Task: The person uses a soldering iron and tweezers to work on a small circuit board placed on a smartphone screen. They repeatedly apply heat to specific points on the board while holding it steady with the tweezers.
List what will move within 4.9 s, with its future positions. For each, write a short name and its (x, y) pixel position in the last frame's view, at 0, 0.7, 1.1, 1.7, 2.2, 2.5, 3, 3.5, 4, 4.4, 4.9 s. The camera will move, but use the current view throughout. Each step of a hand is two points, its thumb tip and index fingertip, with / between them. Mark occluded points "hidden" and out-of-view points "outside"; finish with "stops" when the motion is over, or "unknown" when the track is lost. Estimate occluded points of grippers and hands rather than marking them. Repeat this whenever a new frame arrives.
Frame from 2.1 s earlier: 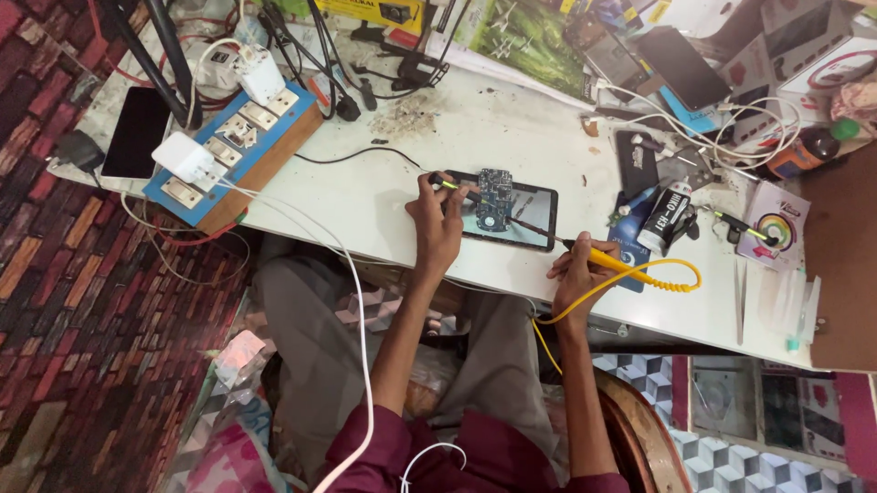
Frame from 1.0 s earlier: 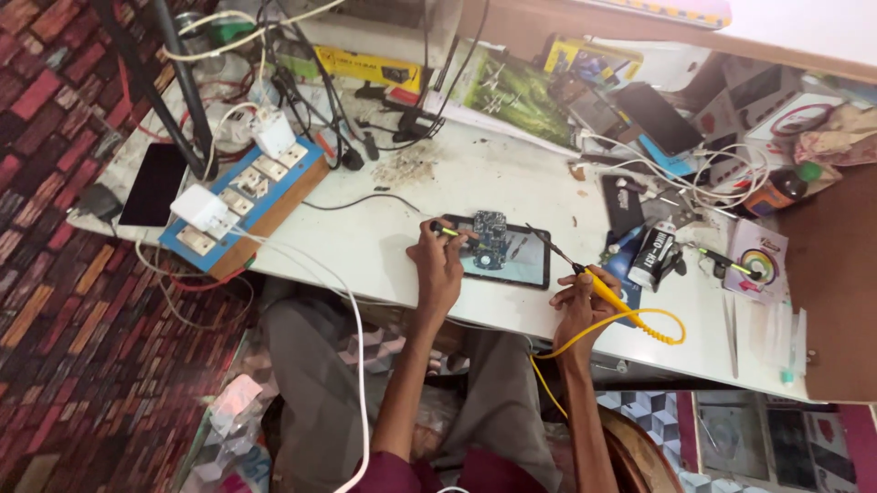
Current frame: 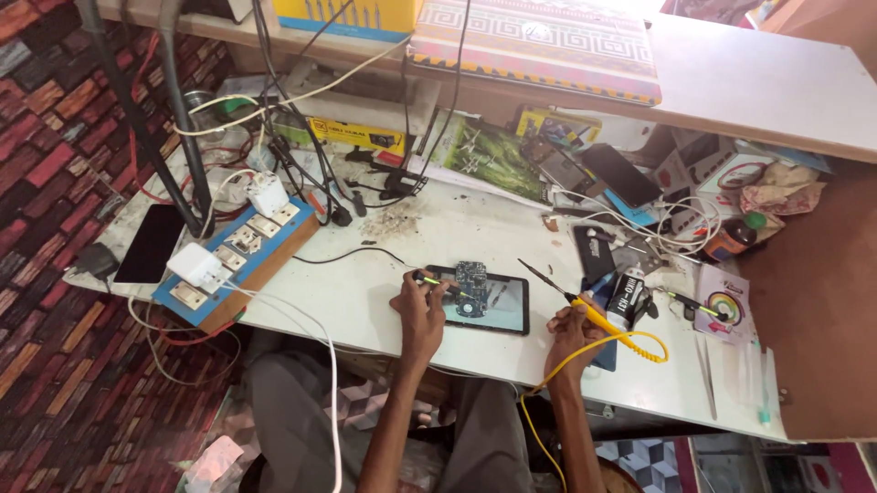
black and green tweezer-like tool: (433, 281) (428, 293) hidden hidden hidden hidden hidden outside (443, 279) (432, 279) (431, 281)
left hand: (444, 280)/(432, 277) (430, 282)/(436, 283) (382, 425)/(412, 405) (383, 477)/(421, 466) outside outside outside outside (443, 272)/(459, 276) (426, 273)/(442, 275) (423, 272)/(439, 272)
right hand: (585, 304)/(579, 295) (583, 306)/(571, 298) (572, 313)/(562, 306) (582, 311)/(571, 305) (585, 309)/(574, 303) (590, 306)/(577, 303) (588, 301)/(578, 298) (591, 301)/(577, 299) (571, 299)/(561, 304) (574, 299)/(562, 305) (575, 301)/(566, 309)

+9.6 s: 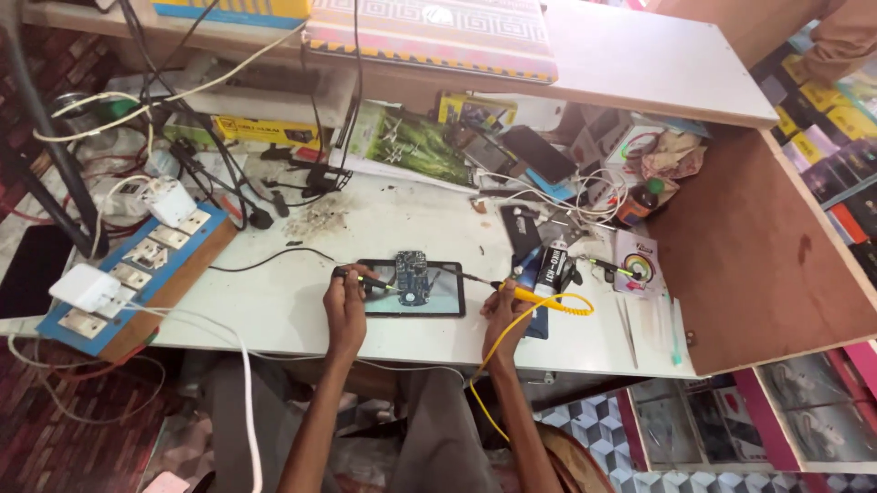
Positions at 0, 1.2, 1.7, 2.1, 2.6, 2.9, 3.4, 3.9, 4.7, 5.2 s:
yellow soldering iron: (518, 293) (527, 298) (531, 299) (524, 295) (522, 297) (522, 297) (516, 297) (522, 298) (532, 299) (536, 300)
left hand: (352, 272)/(367, 275) (355, 272)/(366, 265) (356, 275)/(336, 255) (350, 274)/(347, 256) (364, 271)/(365, 256) (367, 270)/(368, 256) (358, 270)/(357, 257) (360, 269)/(360, 257) (366, 270)/(366, 257) (371, 269)/(370, 257)
right hand: (512, 282)/(501, 285) (525, 287)/(512, 287) (531, 287)/(516, 289) (520, 285)/(509, 288) (517, 286)/(511, 292) (515, 285)/(509, 293) (511, 286)/(506, 293) (520, 288)/(514, 293) (534, 290)/(523, 292) (542, 290)/(535, 297)

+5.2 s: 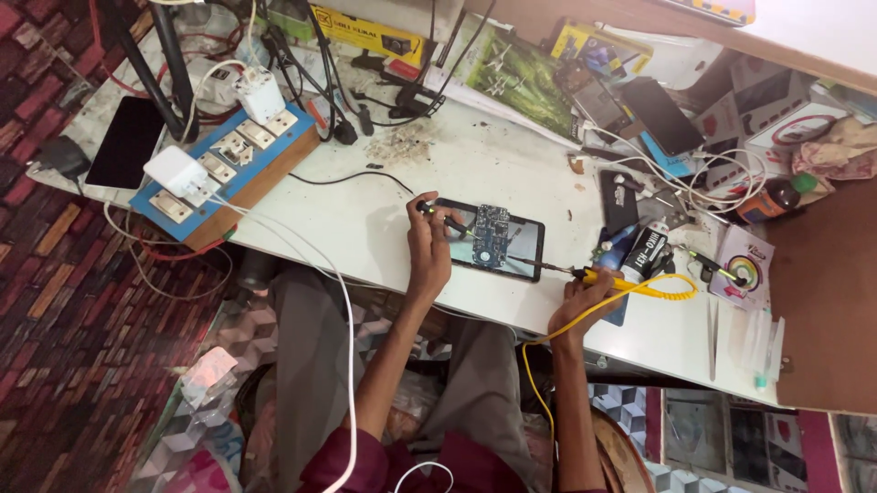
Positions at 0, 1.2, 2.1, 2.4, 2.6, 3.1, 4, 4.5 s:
right hand: (610, 270)/(599, 275) (599, 266)/(583, 267) (603, 263)/(589, 267) (604, 265)/(583, 269) (606, 265)/(585, 268) (592, 259)/(577, 269) (589, 263)/(577, 267) (597, 264)/(581, 267)

